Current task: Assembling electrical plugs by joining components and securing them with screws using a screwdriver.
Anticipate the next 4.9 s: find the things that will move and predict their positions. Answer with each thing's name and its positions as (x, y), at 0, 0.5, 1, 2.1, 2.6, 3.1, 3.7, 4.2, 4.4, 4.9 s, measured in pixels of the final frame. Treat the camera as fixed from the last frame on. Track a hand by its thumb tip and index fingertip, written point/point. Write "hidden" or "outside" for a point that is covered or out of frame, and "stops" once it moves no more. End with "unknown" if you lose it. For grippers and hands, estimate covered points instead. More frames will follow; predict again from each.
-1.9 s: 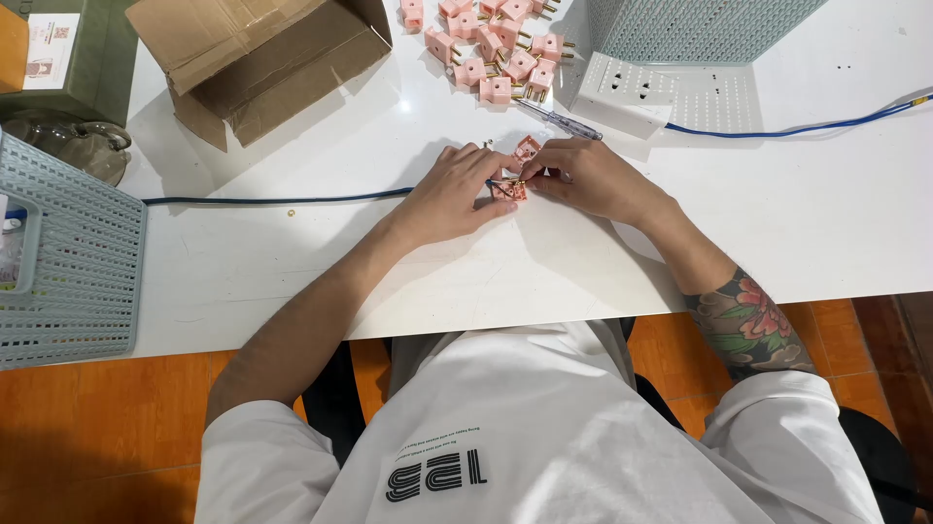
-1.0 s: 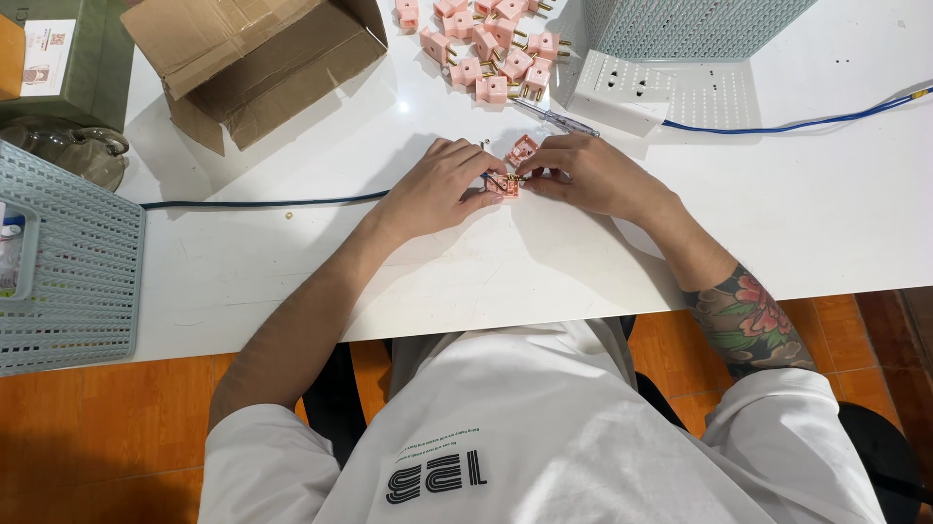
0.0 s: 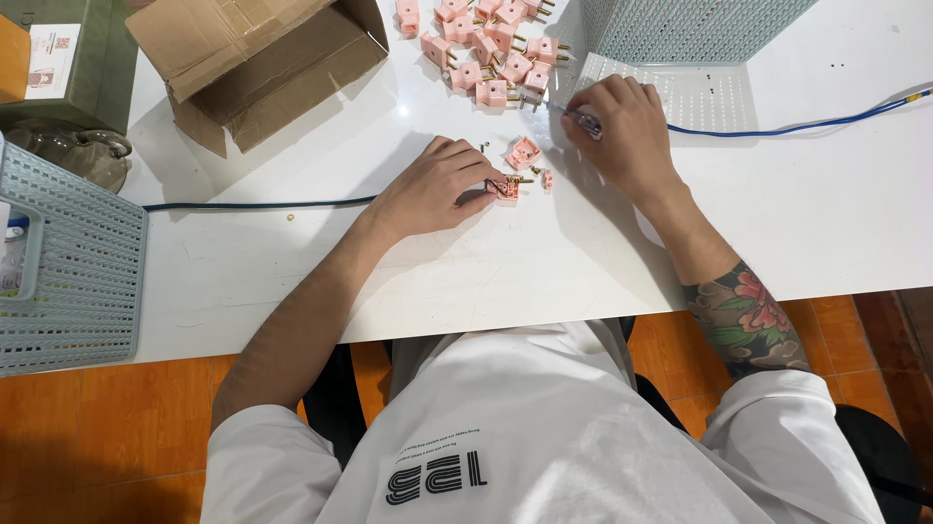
clear-handled screwdriver: (566, 112) (557, 124) (538, 144) (524, 151) stops
left hand: (493, 191)/(499, 188) (494, 195)/(498, 183) (494, 196)/(496, 181) (493, 195)/(492, 185) (494, 195)/(498, 170) (497, 197)/(501, 164) stops
right hand: (567, 119)/(576, 110) (558, 128)/(553, 92) (540, 151)/(537, 118) (529, 142)/(523, 106) (541, 139)/(523, 108) (528, 146)/(522, 113) (539, 142)/(520, 109) (526, 145)/(522, 111) stops

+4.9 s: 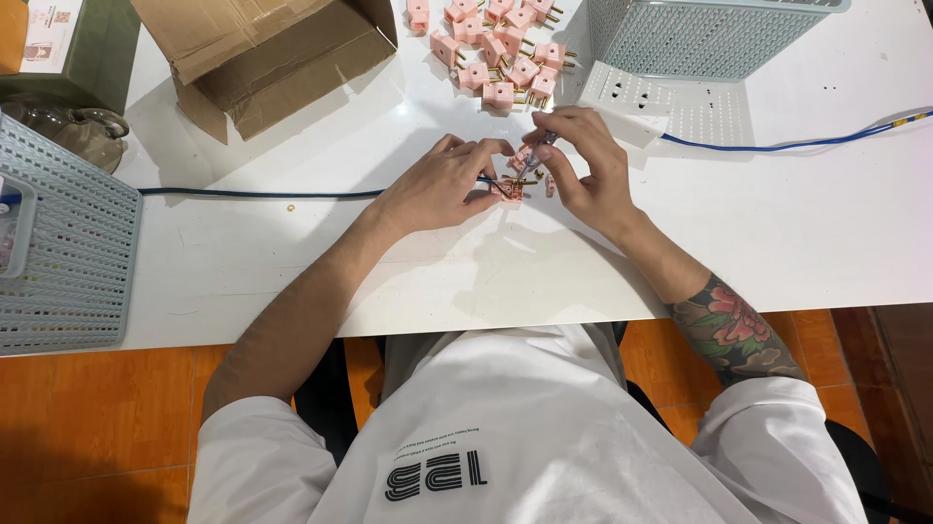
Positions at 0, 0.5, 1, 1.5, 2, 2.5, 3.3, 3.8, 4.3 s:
clear-handled screwdriver: (535, 156) (536, 152) (538, 155) (535, 154) (536, 152) (581, 105) (548, 131) stops
left hand: (503, 198)/(507, 158) (505, 200)/(509, 158) (506, 200)/(505, 163) (506, 199)/(506, 160) (504, 198)/(505, 161) (497, 198)/(507, 155) (503, 197)/(495, 172) (508, 169)/(511, 159) (517, 161)/(518, 168)
right hand: (539, 145)/(532, 113) (538, 147)/(528, 111) (535, 147)/(537, 114) (540, 148)/(526, 116) (535, 147)/(532, 111) (578, 109)/(611, 90) (541, 172)/(550, 163) (526, 165)/(527, 158) (522, 171)/(521, 158)

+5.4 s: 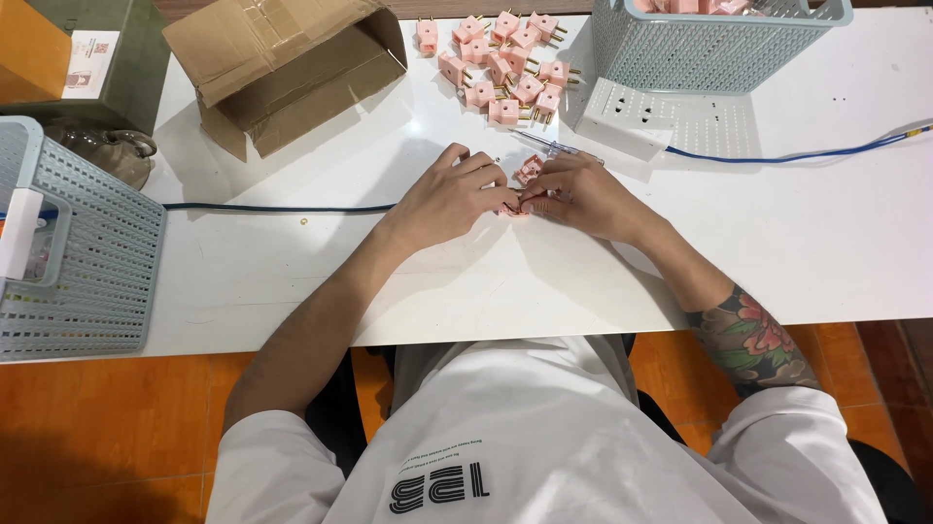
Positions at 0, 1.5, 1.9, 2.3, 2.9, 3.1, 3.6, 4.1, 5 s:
left hand: (503, 204)/(503, 203) (507, 197)/(506, 192) (509, 207)/(511, 186) (509, 203)/(512, 190) (514, 199)/(511, 192) (515, 196)/(513, 190) (510, 216)/(508, 210) (513, 212)/(512, 204) (512, 198)/(507, 190)
right hand: (521, 207)/(524, 199) (519, 198)/(521, 190) (520, 192)/(520, 183) (512, 196)/(517, 188) (550, 171)/(548, 161) (559, 168)/(559, 158) (567, 166)/(568, 145) (521, 186)/(524, 179) (536, 193)/(534, 189)

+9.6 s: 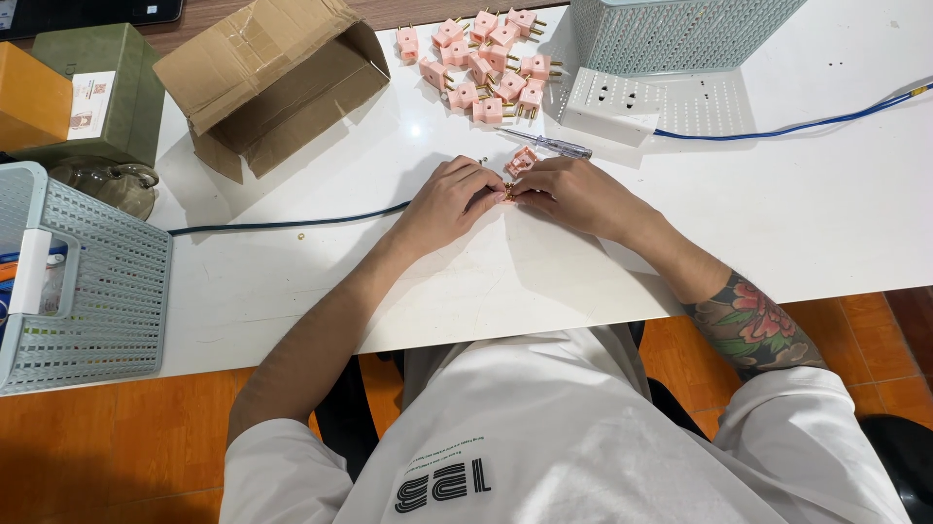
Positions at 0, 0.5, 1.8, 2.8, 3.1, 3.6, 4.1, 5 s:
clear-handled screwdriver: (548, 143) (548, 143) (542, 138) (532, 148) (529, 154) (520, 158) stops
right hand: (517, 200)/(514, 196) (517, 201)/(515, 197) (559, 144)/(562, 131) (530, 153)/(522, 125) (529, 159)/(522, 130) (515, 165)/(510, 123) (516, 166)/(517, 122) (523, 159)/(514, 125)

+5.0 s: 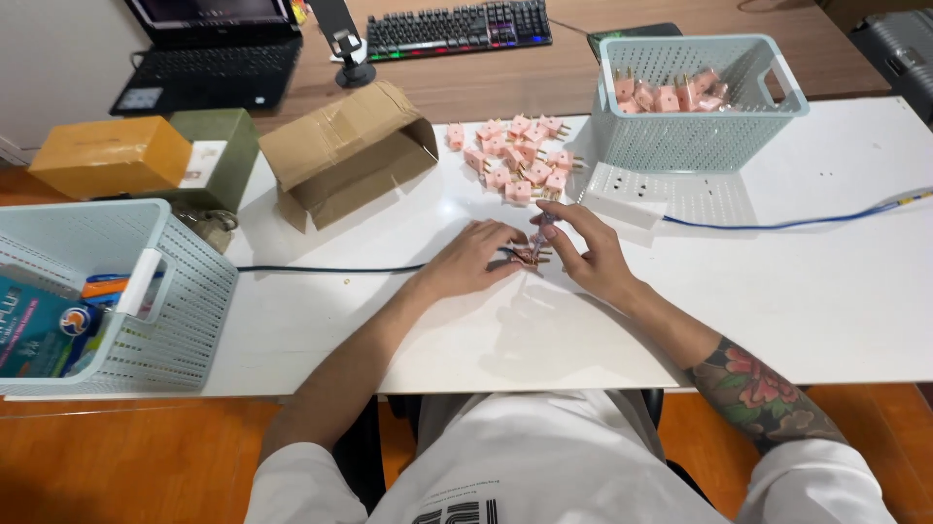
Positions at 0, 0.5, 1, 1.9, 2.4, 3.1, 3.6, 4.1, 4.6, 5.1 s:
clear-handled screwdriver: (542, 233) (542, 233) (543, 233) (555, 226) (553, 227) (551, 229) (567, 194) (549, 223) stops
right hand: (545, 231)/(538, 203) (541, 235)/(538, 207) (542, 235)/(540, 209) (547, 266)/(548, 258) (546, 269)/(547, 261) (544, 269)/(547, 261) (571, 207)/(562, 191) (550, 226)/(547, 206) stops

